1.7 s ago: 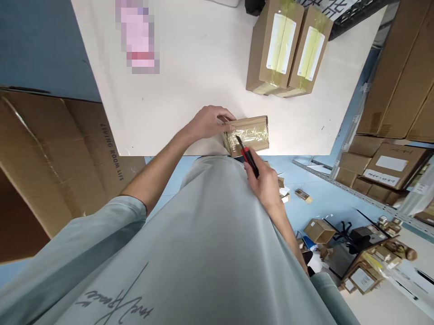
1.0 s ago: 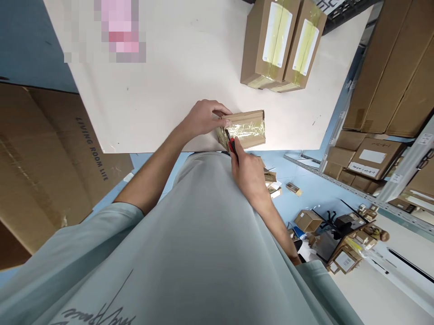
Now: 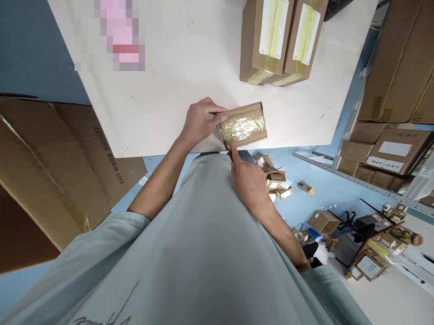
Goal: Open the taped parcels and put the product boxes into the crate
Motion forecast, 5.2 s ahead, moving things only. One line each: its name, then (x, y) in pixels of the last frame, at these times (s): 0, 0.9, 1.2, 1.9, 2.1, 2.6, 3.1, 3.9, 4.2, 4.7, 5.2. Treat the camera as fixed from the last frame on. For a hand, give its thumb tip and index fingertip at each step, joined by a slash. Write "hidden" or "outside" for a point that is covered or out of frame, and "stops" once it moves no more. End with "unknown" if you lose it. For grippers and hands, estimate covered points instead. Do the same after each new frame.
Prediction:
taped cardboard parcel: (243, 126) (248, 129) (245, 121) (239, 112) (238, 111) (236, 115) (239, 120) (216, 121) (204, 127) (229, 125) (231, 126)
red and black utility knife: (230, 153) (233, 148) (231, 151) (272, 133) (266, 127) (263, 123) (264, 135) (261, 122) (241, 127) (260, 128) (225, 132)
left hand: (225, 117)/(230, 114) (234, 117)/(234, 115) (231, 108)/(229, 106) (260, 121)/(261, 114) (258, 119)/(259, 113) (255, 120)/(257, 116) (255, 124)/(259, 122) (218, 129)/(222, 114) (192, 136)/(184, 118) (208, 130)/(208, 118) (211, 133)/(212, 119)
right hand: (238, 167)/(235, 147) (232, 164)/(233, 141) (242, 165)/(234, 146) (274, 139)/(272, 122) (269, 134)/(267, 117) (264, 140)/(265, 110) (269, 155)/(268, 131) (258, 124)/(256, 130) (238, 121)/(239, 130) (258, 128)/(256, 130) (234, 137)/(225, 128)

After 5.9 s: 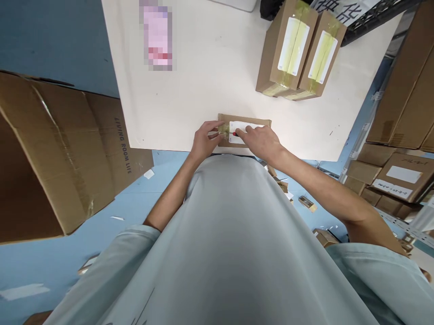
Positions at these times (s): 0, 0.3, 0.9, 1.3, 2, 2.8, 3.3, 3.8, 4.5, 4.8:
taped cardboard parcel: (244, 132) (245, 132) (241, 132) (240, 132) (241, 132) (233, 132) (242, 126) (251, 133) stops
red and black utility knife: (237, 135) (268, 135) (279, 136) (275, 136) (275, 134) (268, 140) (269, 136) (272, 140) (238, 146) (238, 156)
left hand: (223, 134)/(224, 123) (223, 135)/(223, 123) (224, 134)/(220, 122) (225, 134)/(219, 122) (227, 133)/(220, 122) (212, 128)/(202, 118) (227, 138)/(227, 122) (240, 126)/(240, 121) (239, 123)/(239, 122) (237, 121)/(240, 121)
right hand: (249, 140)/(239, 133) (280, 142)/(268, 135) (292, 143)/(279, 134) (289, 143)/(273, 133) (284, 139)/(274, 136) (266, 132)/(262, 141) (268, 130)/(261, 137) (271, 142)/(270, 140) (239, 151)/(242, 141) (241, 167)/(242, 153)

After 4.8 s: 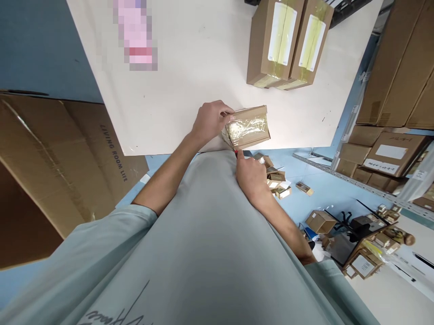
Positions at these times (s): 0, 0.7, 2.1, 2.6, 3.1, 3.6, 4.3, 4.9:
taped cardboard parcel: (247, 127) (248, 126) (247, 127) (248, 125) (239, 125) (232, 129) (239, 118) (230, 113)
red and black utility knife: (237, 153) (285, 147) (276, 133) (278, 133) (296, 124) (281, 112) (278, 119) (278, 119)
left hand: (232, 118)/(235, 118) (259, 127)/(265, 123) (260, 135)/(267, 130) (260, 133)/(264, 131) (248, 136)/(251, 129) (229, 145)/(224, 132) (216, 121)/(207, 110) (205, 112)/(201, 113)
right hand: (242, 163)/(240, 150) (282, 151)/(281, 141) (272, 142)/(271, 131) (274, 145)/(270, 138) (288, 131)/(287, 122) (268, 123)/(268, 115) (257, 124)/(254, 122) (253, 121)/(258, 101)

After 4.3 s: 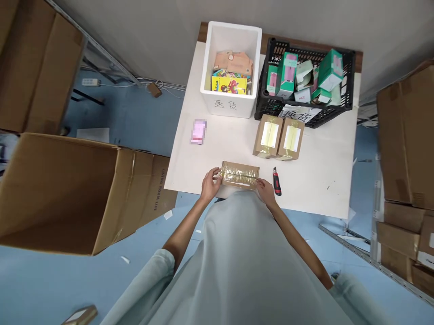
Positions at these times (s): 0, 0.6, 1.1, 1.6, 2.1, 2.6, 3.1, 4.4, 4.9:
taped cardboard parcel: (239, 175) (234, 171) (230, 171) (230, 174) (234, 172) (230, 177) (233, 174) (237, 178) (236, 177)
left hand: (222, 175)/(219, 168) (217, 169)/(216, 169) (215, 172)/(215, 173) (209, 180)/(210, 180) (226, 185)/(232, 177) (226, 187)/(228, 192) (223, 182)/(225, 187) (232, 198)/(232, 193) (247, 182)/(249, 176)
right hand: (254, 181)/(253, 180) (250, 178)/(256, 166) (242, 170)/(242, 166) (247, 162)/(246, 158) (245, 173)/(247, 162) (240, 181)/(248, 162) (256, 178)/(262, 162) (247, 195)/(251, 184) (249, 195)/(250, 183)

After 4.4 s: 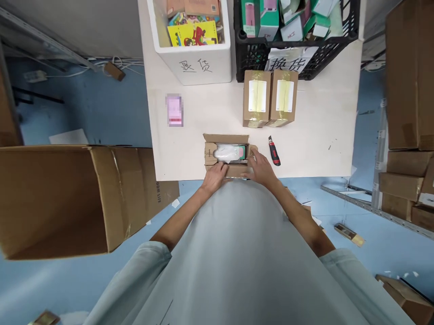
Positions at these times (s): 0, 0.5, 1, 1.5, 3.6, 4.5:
green and pink product box: (235, 153) (234, 153) (232, 153) (234, 146) (242, 126) (259, 126)
left hand: (228, 177)/(227, 172) (241, 158)/(242, 151) (235, 159)/(237, 151) (232, 155)/(224, 144) (211, 128)/(204, 129) (271, 144)/(259, 145)
right hand: (243, 171)/(246, 159) (245, 171)/(245, 159) (245, 173)/(244, 159) (238, 163)/(243, 145) (258, 120)/(258, 109) (301, 86)/(278, 85)

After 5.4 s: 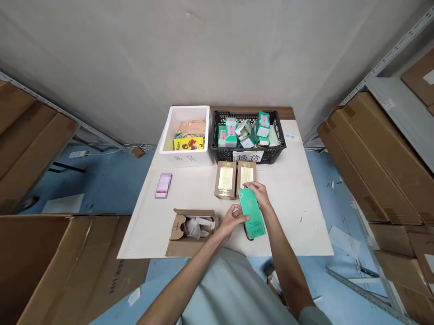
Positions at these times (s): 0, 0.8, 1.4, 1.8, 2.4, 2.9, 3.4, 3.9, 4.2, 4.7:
taped cardboard parcel: (193, 232) (193, 232) (193, 232) (192, 235) outside outside hidden hidden hidden hidden
green and pink product box: (252, 213) (251, 122) (268, 124) stops
taped cardboard parcel: (226, 180) (226, 180) (226, 180) (226, 180) (226, 180) (226, 180) (226, 180) (226, 180) (227, 181) (222, 190)
left hand: (252, 218)/(241, 210) (249, 139)/(244, 131) (167, 218)/(166, 216) (177, 230)/(181, 222) (223, 306)/(234, 285) outside (251, 276)/(255, 270) (222, 203)/(221, 196) (223, 201)/(215, 192) (217, 216)/(216, 211)
right hand: (245, 182)/(245, 185) (261, 137)/(257, 136) (223, 233)/(227, 227) (203, 238)/(214, 226) outside outside (273, 300)/(272, 291) (247, 200)/(246, 197) (234, 171)/(232, 165) (229, 182)/(230, 175)

